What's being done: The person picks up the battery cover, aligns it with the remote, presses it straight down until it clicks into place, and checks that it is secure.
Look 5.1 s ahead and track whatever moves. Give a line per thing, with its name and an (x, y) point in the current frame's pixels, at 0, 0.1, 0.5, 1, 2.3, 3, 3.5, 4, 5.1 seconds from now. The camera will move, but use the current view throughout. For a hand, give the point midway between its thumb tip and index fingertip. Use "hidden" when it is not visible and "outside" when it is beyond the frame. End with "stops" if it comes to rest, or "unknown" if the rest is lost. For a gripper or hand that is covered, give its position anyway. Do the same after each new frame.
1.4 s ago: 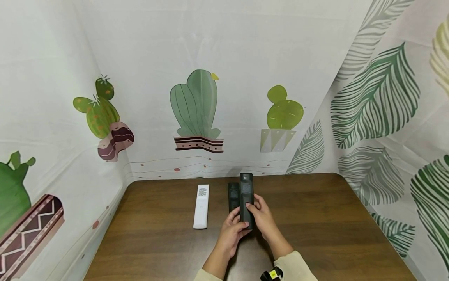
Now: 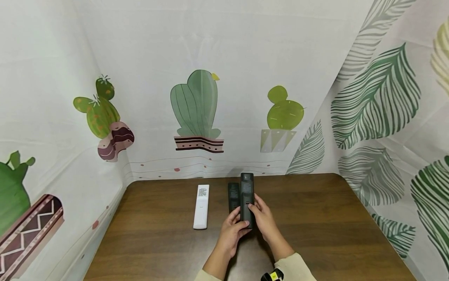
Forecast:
black remote control: (248, 201) (248, 201) (250, 200) (253, 200) (260, 202) (262, 204) stops
left hand: (247, 215) (247, 215) (248, 216) (250, 216) (259, 223) (262, 224) (263, 225) (266, 227) (267, 229)
right hand: (253, 199) (253, 199) (255, 198) (259, 198) (266, 199) (268, 202) (269, 202) (269, 203) (272, 205)

